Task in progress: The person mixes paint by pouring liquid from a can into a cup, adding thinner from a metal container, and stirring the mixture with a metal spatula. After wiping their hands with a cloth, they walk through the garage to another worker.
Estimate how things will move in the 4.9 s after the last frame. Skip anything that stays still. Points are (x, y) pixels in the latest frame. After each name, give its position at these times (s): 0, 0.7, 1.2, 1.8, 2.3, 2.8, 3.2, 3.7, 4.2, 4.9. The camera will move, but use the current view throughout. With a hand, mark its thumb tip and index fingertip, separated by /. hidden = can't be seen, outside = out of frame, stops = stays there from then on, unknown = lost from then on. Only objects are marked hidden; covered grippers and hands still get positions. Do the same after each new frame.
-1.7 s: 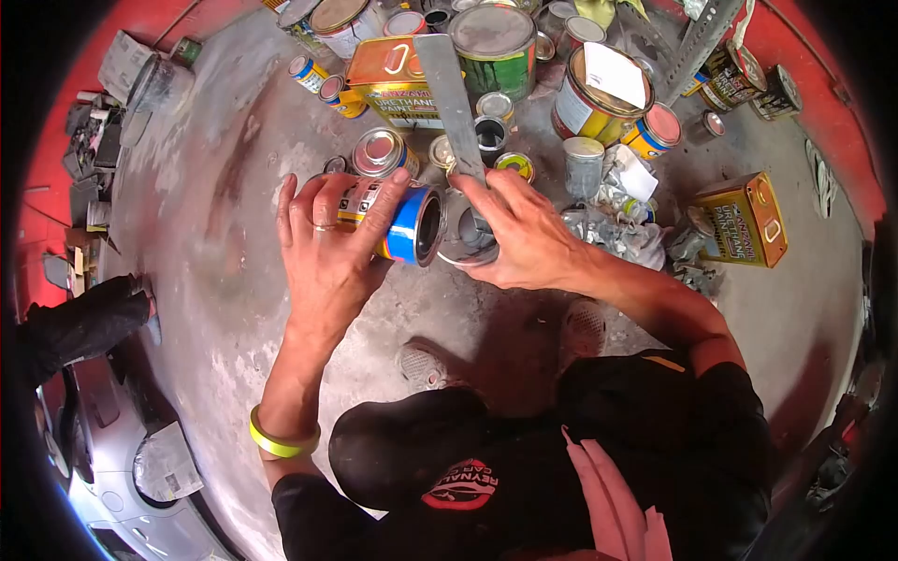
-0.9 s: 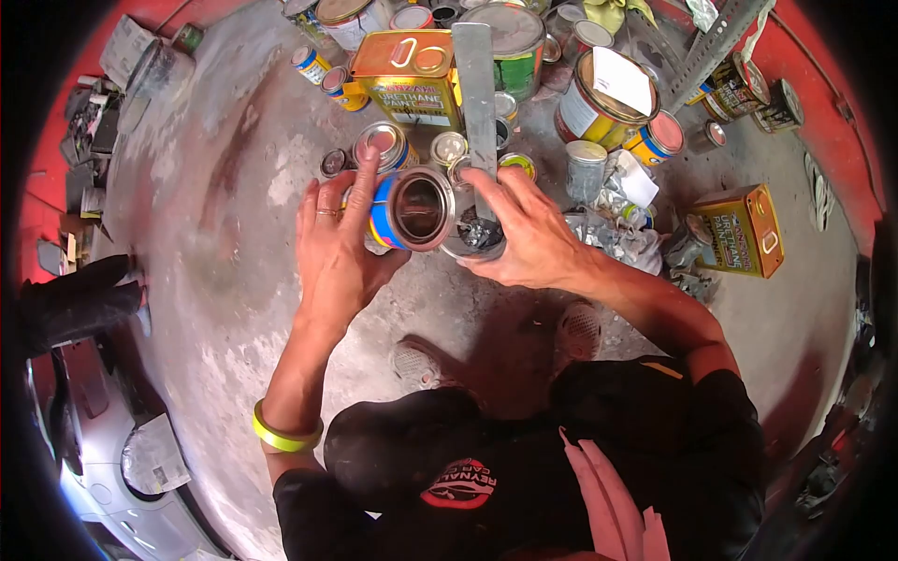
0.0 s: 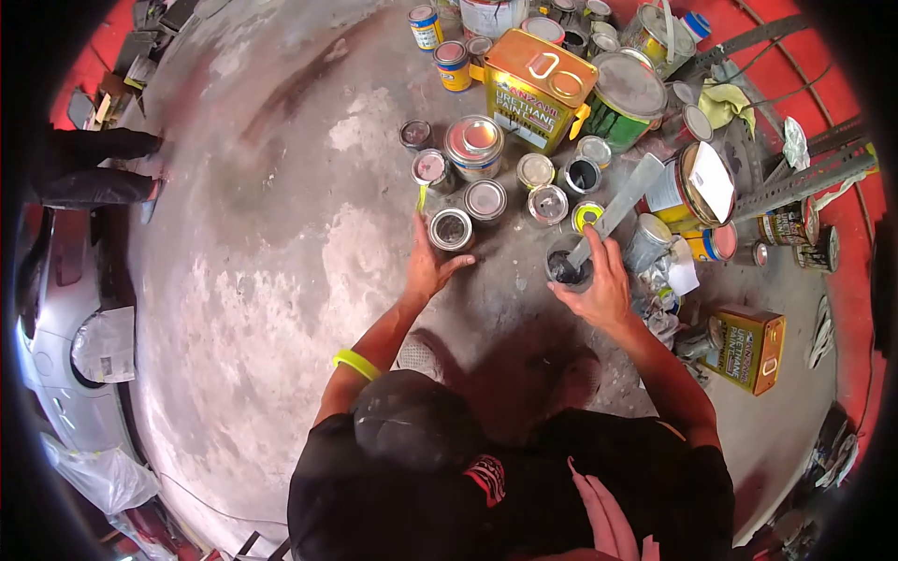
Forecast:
small round metal lid: (478, 135) (480, 128) (434, 202) (452, 226) stops
clear plastic mixing cup: (568, 266) (565, 272) (565, 273) (556, 275) (546, 263) (531, 289) (540, 258) (543, 248) (551, 248) (556, 244)
long flat metal spatula: (616, 210) (604, 226) (604, 222) (594, 221) (586, 181) (563, 227) (563, 209) (556, 195) (571, 188) (569, 191)
left hand: (471, 255)/(414, 208) (487, 164)/(494, 132) (468, 202)/(448, 177) (460, 245)/(455, 229) (510, 310)/(495, 200) (510, 320)/(511, 227) (483, 332)/(484, 284) (483, 335)/(486, 287) (499, 331)/(529, 290) (612, 355)/(613, 343)
right hand: (558, 281)/(588, 223) (558, 292)/(583, 239) (557, 292)/(581, 237) (548, 294)/(570, 236) (541, 297)/(558, 211) (530, 314)/(550, 253) (541, 281)/(550, 237) (548, 271)/(553, 228) (547, 274)/(562, 236) (666, 345)/(674, 338)

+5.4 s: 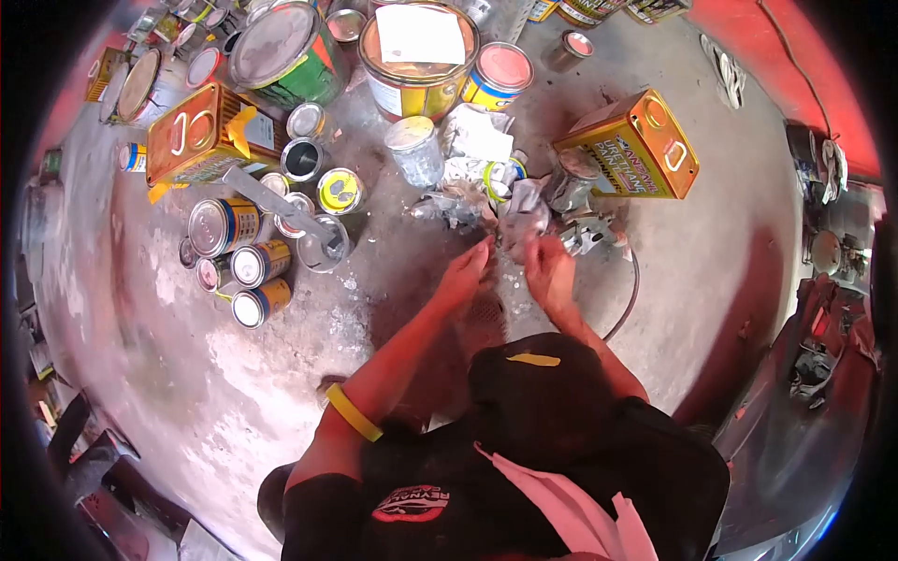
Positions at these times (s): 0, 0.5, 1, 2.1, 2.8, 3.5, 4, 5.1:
clear plastic mixing cup: (323, 244) (323, 244) (323, 244) (323, 244) (325, 246) (181, 372) (139, 289) (153, 392)
long flat metal spatula: (278, 205) (278, 205) (278, 205) (278, 205) (279, 205) (113, 369) (99, 290) (92, 371)
gold rectangular urethane thinner can: (210, 137) (210, 137) (210, 137) (210, 137) (210, 137) (210, 137) (173, 164) (103, 217)
strip of yellow masking tape: (159, 192) (159, 192) (159, 192) (159, 192) (159, 192) (159, 192) (159, 192) (100, 324)
left hand: (480, 240)/(494, 240) (466, 216)/(491, 222) (370, 188)/(457, 184) (334, 295)/(285, 265) (347, 250)/(303, 231) (202, 357)/(166, 352) (153, 276)/(131, 293) (173, 385)/(136, 372)
right hand: (525, 243)/(527, 247) (472, 270)/(476, 220) (554, 177)/(527, 181) (476, 229)/(482, 196) (605, 323)/(606, 311) (207, 162)/(210, 79) (150, 208)/(138, 133) unknown

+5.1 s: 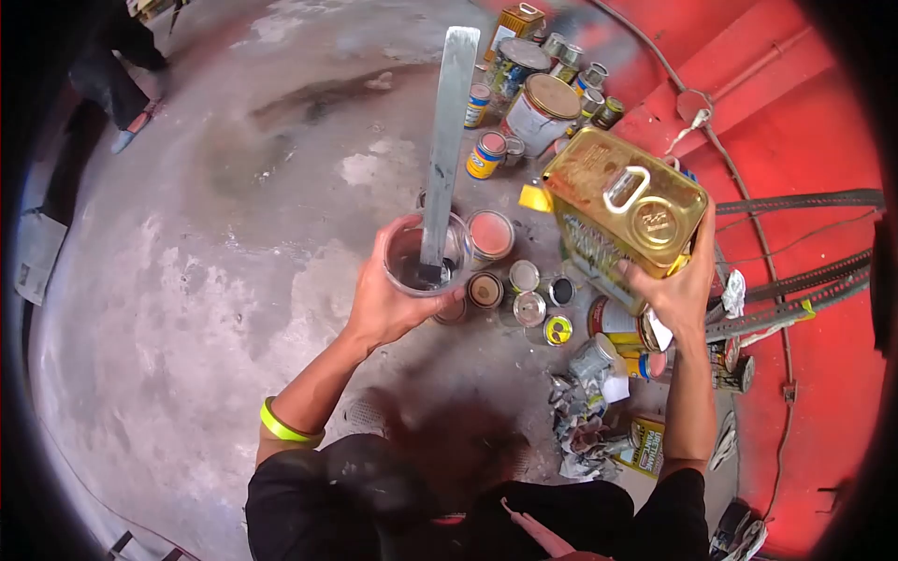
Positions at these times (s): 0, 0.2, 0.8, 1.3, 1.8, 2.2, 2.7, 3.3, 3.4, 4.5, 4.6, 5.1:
clear plastic mixing cup: (427, 255) (467, 294) (516, 331) (489, 343) (485, 318) (495, 327) stops
long flat metal spatula: (448, 151) (476, 167) (536, 222) (520, 224) (510, 208) (529, 231) (546, 244) stops
gold rectangular urethane thinner can: (620, 213) (626, 274) (636, 327) (665, 328) (670, 336) (627, 349) (630, 357) (642, 357) (640, 359) (625, 356) (621, 356) (619, 353)
strip of yellow masking tape: (535, 198) (537, 239) (527, 276) (527, 273) (465, 227) (485, 242) (487, 244) (486, 251) stops
left hand: (460, 291)/(416, 212) (498, 352)/(475, 242) (524, 389)/(530, 283) (494, 401)/(512, 284) (496, 357)/(466, 237) (501, 361)/(485, 256) (493, 353)/(480, 260) (491, 360)/(479, 265) stops
right hand: (631, 256)/(689, 183) (630, 310)/(697, 240) (634, 381)/(718, 313) (675, 370)/(743, 316) (670, 401)/(754, 325) (632, 400)/(718, 324) (630, 401)/(691, 328) (644, 394)/(693, 334) (644, 394)/(691, 335) (638, 404)/(698, 320) (635, 406)/(696, 319) (634, 402)/(697, 313)

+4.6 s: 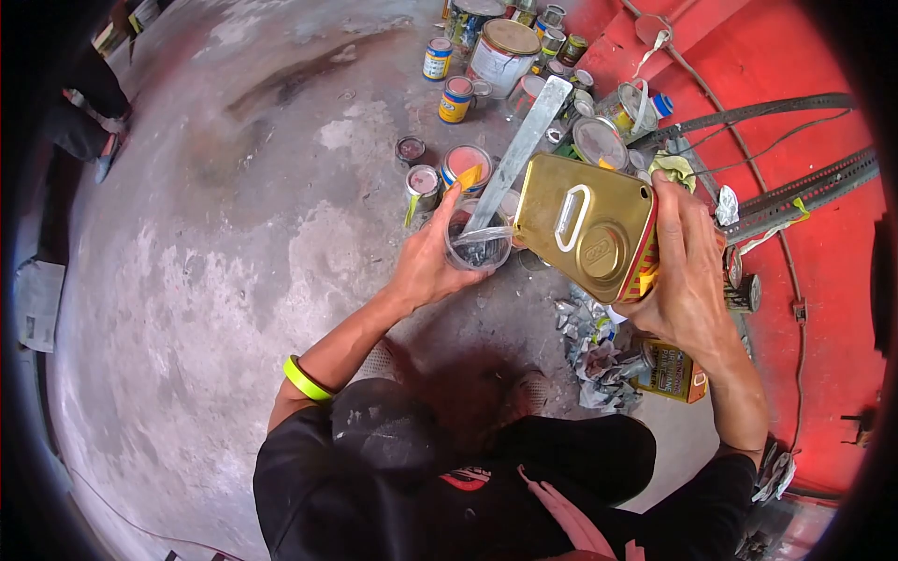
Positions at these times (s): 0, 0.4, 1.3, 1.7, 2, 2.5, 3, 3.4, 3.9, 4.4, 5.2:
clear plastic mixing cup: (478, 238) (477, 238) (473, 238) (471, 237) (472, 238) (473, 236) (475, 229) (461, 205) (422, 205) (410, 205) (520, 283)
long flat metal spatula: (518, 154) (517, 156) (511, 157) (509, 156) (510, 155) (513, 153) (515, 145) (488, 119) (431, 118) (431, 115) (582, 250)
gold rectangular urethane thinner can: (600, 227) (597, 225) (606, 225) (603, 223) (603, 221) (598, 220) (596, 213) (600, 187) (551, 82) (511, 105) (548, 135)
strip of yellow masking tape: (469, 177) (468, 177) (462, 180) (460, 180) (461, 178) (465, 176) (467, 169) (448, 148) (404, 152) (394, 153) (530, 231)
left hand: (485, 269)/(453, 177) (485, 270)/(452, 177) (481, 269)/(450, 179) (481, 267)/(448, 178) (483, 269)/(446, 179) (484, 268)/(449, 177) (490, 263)/(451, 171) (481, 237)/(430, 151) (447, 226)/(389, 157) (433, 231)/(376, 158) (527, 307)/(513, 226)
right hand: (629, 284)/(659, 166) (628, 280)/(659, 161) (635, 276)/(665, 156) (634, 274)/(664, 152) (634, 271)/(664, 151) (631, 272)/(661, 152) (628, 270)/(669, 151) (617, 217)/(677, 138) (546, 79)/(602, 59) (510, 105)/(561, 99) (563, 266)/(558, 251)

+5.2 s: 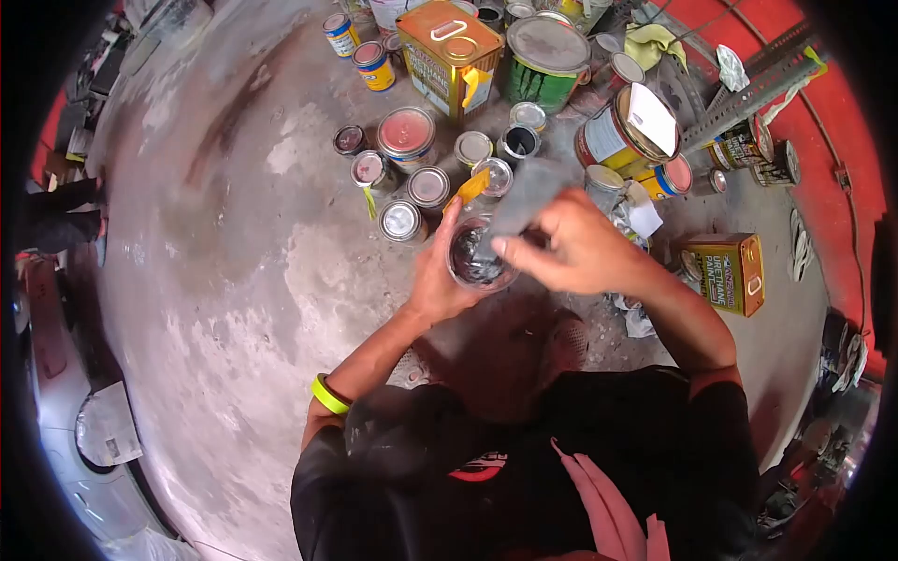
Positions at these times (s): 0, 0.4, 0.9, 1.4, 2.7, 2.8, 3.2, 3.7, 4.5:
long flat metal spatula: (519, 203) (567, 234) (536, 245) (533, 225) (527, 223) (520, 215) (532, 211) (526, 214) (526, 206)
strip of yellow masking tape: (473, 187) (474, 183) (460, 185) (456, 189) (451, 188) stops
left hand: (504, 275)/(450, 190) (514, 270)/(457, 189) (505, 267)/(441, 194) (503, 269)/(437, 195) (498, 269)/(430, 195) stops
right hand: (497, 236)/(489, 216) (534, 258)/(519, 241) (504, 250)/(499, 232) (489, 242)/(496, 234) (483, 246)/(480, 230) (486, 248)/(484, 232) (487, 239)/(484, 221) (488, 244)/(486, 228) (486, 242)/(490, 227)

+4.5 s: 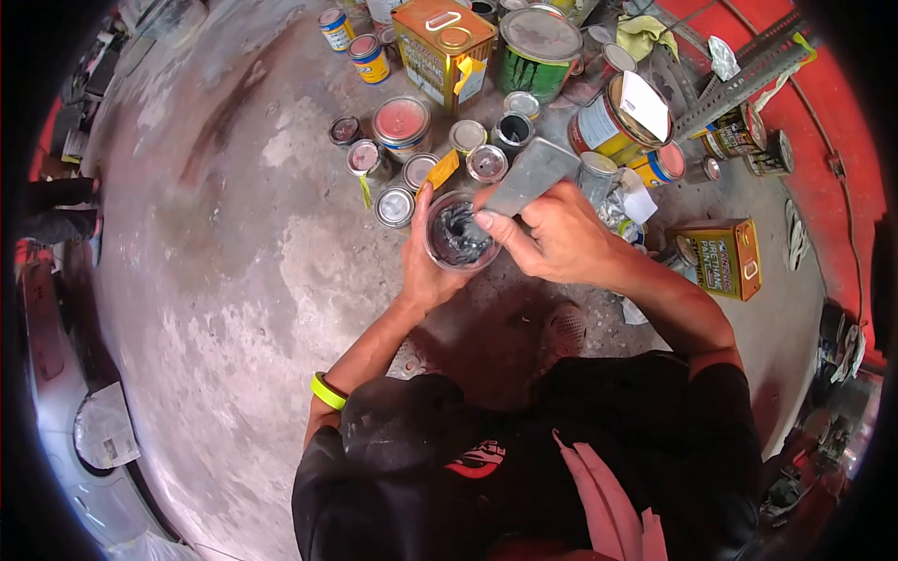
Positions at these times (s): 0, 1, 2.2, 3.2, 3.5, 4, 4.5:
long flat metal spatula: (522, 182) (524, 193) (524, 193) (620, 154) (564, 216) (522, 217) (529, 196)
right hand: (483, 218)/(486, 204) (479, 215)/(493, 206) (479, 216)/(477, 201) (623, 135)/(597, 121) (505, 218)/(493, 198) (483, 227)/(474, 212) (482, 221)/(474, 204)

